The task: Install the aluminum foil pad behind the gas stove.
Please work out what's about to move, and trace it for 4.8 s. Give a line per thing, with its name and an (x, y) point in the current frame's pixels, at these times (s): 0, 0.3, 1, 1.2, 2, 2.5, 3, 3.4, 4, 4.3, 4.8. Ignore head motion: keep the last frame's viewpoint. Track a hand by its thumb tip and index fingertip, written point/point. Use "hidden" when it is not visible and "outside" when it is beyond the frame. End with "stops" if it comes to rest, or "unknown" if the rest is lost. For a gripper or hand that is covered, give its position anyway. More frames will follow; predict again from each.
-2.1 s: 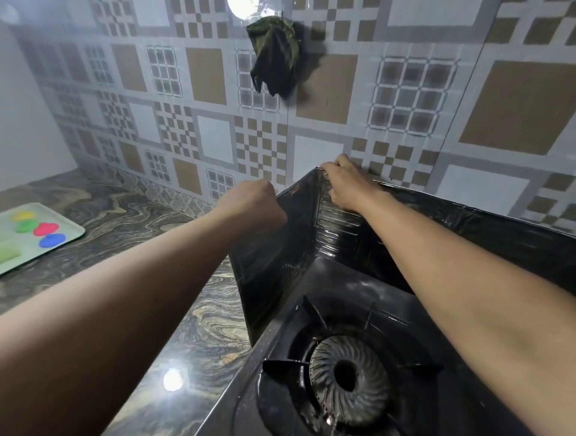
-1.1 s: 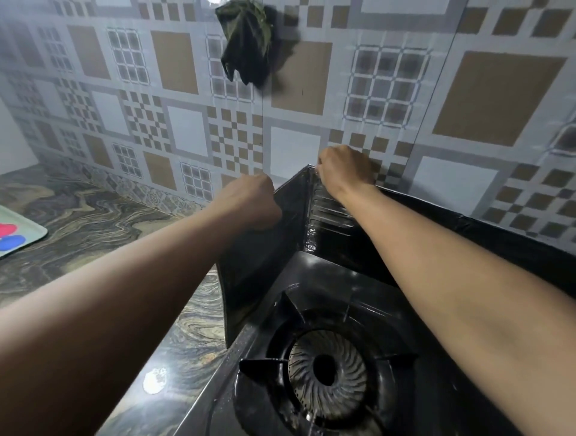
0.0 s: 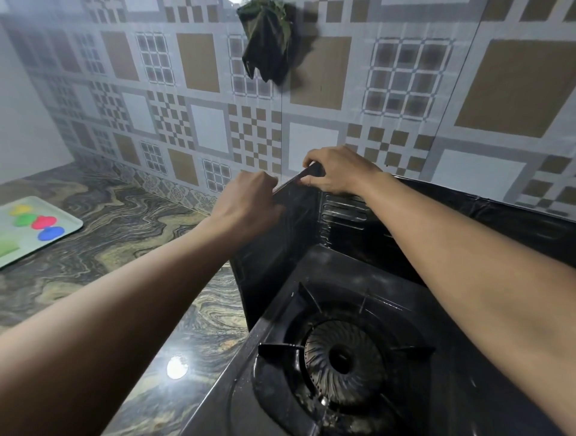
left hand: (279, 201)/(278, 202) (271, 205)/(272, 206) (282, 208)/(271, 197) (283, 207)/(270, 194) (282, 216)/(282, 207) (278, 206)/(283, 199) (320, 192)/(317, 178) (395, 188)/(410, 176) (440, 227)/(462, 194) (452, 235)/(461, 193) (444, 243)/(460, 195)
right hand: (301, 182)/(306, 167) (294, 183)/(299, 175) (296, 180)/(291, 163) (310, 179)/(295, 160) (324, 188)/(311, 148) (318, 176)/(311, 157) (407, 183)/(388, 160) (508, 198)/(490, 183) (496, 197)/(521, 186) (503, 207)/(510, 195) (524, 239)/(499, 205)

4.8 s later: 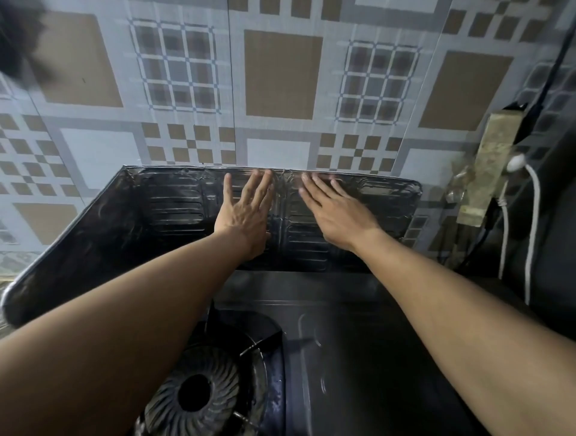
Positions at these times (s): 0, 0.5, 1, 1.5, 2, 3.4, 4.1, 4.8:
folding aluminum foil splash guard: (216, 218) (231, 217) (228, 218) (222, 223) (203, 223) (213, 225) stops
left hand: (275, 226)/(273, 179) (289, 235)/(294, 186) (285, 230)/(290, 186) (177, 208)/(157, 151) (82, 219)/(78, 228) (52, 256)/(46, 241) (26, 267)/(40, 251) (19, 267)/(39, 247)
right hand: (325, 205)/(303, 181) (351, 226)/(324, 192) (358, 202)/(341, 169) (314, 188)/(301, 174) (290, 183)/(277, 172) (147, 194)/(117, 162) (98, 196)/(91, 189) (103, 201)/(100, 192)

